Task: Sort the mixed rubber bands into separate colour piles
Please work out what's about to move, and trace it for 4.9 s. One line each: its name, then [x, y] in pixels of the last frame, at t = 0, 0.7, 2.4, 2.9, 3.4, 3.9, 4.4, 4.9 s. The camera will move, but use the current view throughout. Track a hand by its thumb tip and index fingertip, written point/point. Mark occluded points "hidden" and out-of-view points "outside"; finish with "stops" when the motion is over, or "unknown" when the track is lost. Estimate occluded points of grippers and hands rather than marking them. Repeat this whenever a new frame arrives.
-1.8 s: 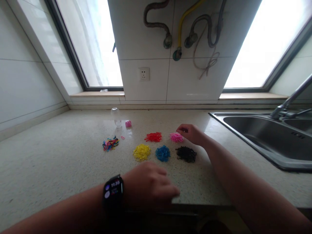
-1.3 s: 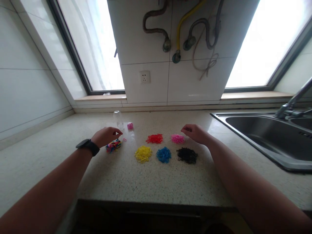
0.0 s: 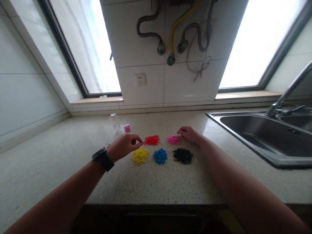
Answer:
pink rubber band: [145, 143] [173, 137] hidden hidden hidden hidden hidden hidden
left hand: [142, 144]/[141, 144] [172, 137]/[170, 136] unknown
right hand: [179, 132]/[178, 134] [180, 127]/[178, 130] [179, 130]/[177, 132] [178, 130]/[177, 133] [179, 131]/[177, 133] [179, 131]/[178, 133] [171, 127]/[171, 127] [124, 138]/[125, 138]

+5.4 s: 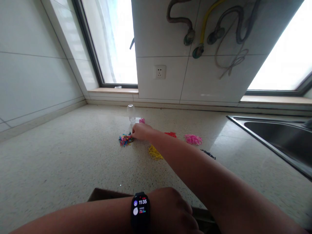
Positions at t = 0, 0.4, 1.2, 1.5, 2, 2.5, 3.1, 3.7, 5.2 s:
black rubber band: [131, 135] [135, 133] [198, 130] [205, 132] [205, 134] [209, 152] hidden hidden hidden
left hand: outside outside outside outside outside outside outside outside [131, 130]/[128, 131]
right hand: [131, 136]/[135, 134] [136, 133]/[137, 134] [202, 132]/[200, 130] [208, 134]/[207, 131] [209, 136]/[207, 133] [212, 153]/[209, 152] [209, 144]/[206, 144] [206, 135]/[206, 138] [207, 134]/[207, 138]

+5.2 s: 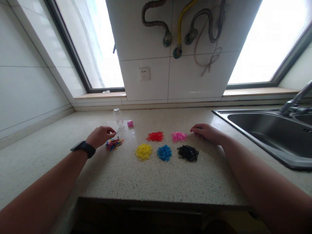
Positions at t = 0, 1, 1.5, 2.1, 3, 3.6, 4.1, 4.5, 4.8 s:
blue rubber band: [117, 133] [162, 157] [167, 163] hidden hidden hidden hidden hidden hidden
left hand: [117, 134]/[115, 135] [158, 160]/[159, 159] [163, 165]/[165, 165] [167, 166]/[170, 159] [165, 167]/[170, 160] [171, 195]/[171, 193] [170, 207]/[176, 201] [170, 217]/[168, 213] [170, 223]/[163, 216]
right hand: [190, 130]/[191, 133] [190, 131]/[191, 134] [188, 131]/[189, 134] [188, 132]/[189, 134] [188, 132]/[189, 134] [189, 132]/[190, 134] [189, 132]/[190, 135] [171, 130]/[169, 131] [135, 137]/[133, 137]

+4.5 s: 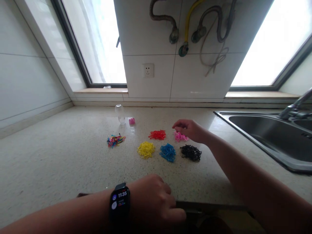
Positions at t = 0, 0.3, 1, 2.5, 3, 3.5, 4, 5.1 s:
red rubber band: hidden hidden [126, 140] [165, 126] [166, 125] [162, 131] hidden hidden
left hand: [175, 216]/[173, 212] [174, 222]/[168, 215] [174, 222]/[167, 214] [173, 221]/[166, 214] [172, 221]/[166, 213] [172, 220]/[166, 213] [172, 222]/[169, 214] [157, 169]/[161, 170]
right hand: [175, 129]/[173, 130] [139, 134]/[136, 134] [130, 136]/[130, 136] [166, 127]/[167, 128] [168, 128]/[169, 127] [167, 137]/[162, 131] [179, 127]/[175, 124] [188, 127]/[185, 126]

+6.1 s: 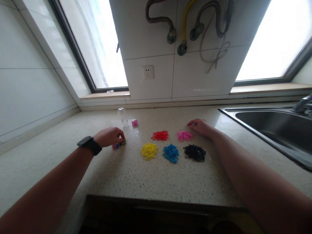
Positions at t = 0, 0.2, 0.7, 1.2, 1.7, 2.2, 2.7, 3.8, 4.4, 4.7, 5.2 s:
yellow rubber band: hidden [126, 137] [147, 139] [144, 147] [142, 155] hidden hidden hidden hidden hidden hidden
blue rubber band: hidden hidden hidden hidden hidden hidden hidden hidden [125, 140] [127, 139] [167, 133]
left hand: [125, 140]/[123, 141] [126, 138]/[124, 139] [144, 140]/[144, 141] [143, 147]/[141, 147] [142, 154]/[140, 153] [153, 169]/[145, 167] [177, 230]/[169, 223] outside/[170, 222] [177, 228]/[170, 220] [176, 226]/[168, 218] [176, 226]/[165, 217]
right hand: [191, 126]/[188, 126] [191, 126]/[188, 126] [191, 126]/[188, 126] [191, 126]/[188, 126] [191, 126]/[188, 126] [191, 126]/[188, 125] [191, 126]/[188, 125] [134, 135]/[131, 134] [128, 140]/[128, 140] [131, 138]/[131, 138] [169, 134]/[169, 135]

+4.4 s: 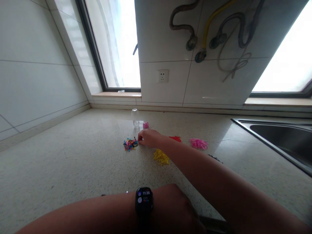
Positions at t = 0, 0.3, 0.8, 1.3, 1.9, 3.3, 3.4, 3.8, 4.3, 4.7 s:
blue rubber band: [137, 142] [140, 141] [184, 140] [189, 151] [184, 157] hidden hidden hidden hidden hidden
left hand: outside outside/[189, 233] outside/[186, 232] outside/[186, 229] outside/[189, 233] [184, 178]/[170, 180] [167, 148]/[157, 154] [141, 146]/[138, 145] [140, 146]/[137, 146] [139, 146]/[135, 147]
right hand: [141, 142]/[140, 142] [145, 141]/[143, 140] [185, 141]/[185, 142] [192, 151]/[190, 152] [187, 159]/[185, 160] [208, 135]/[207, 136] stops

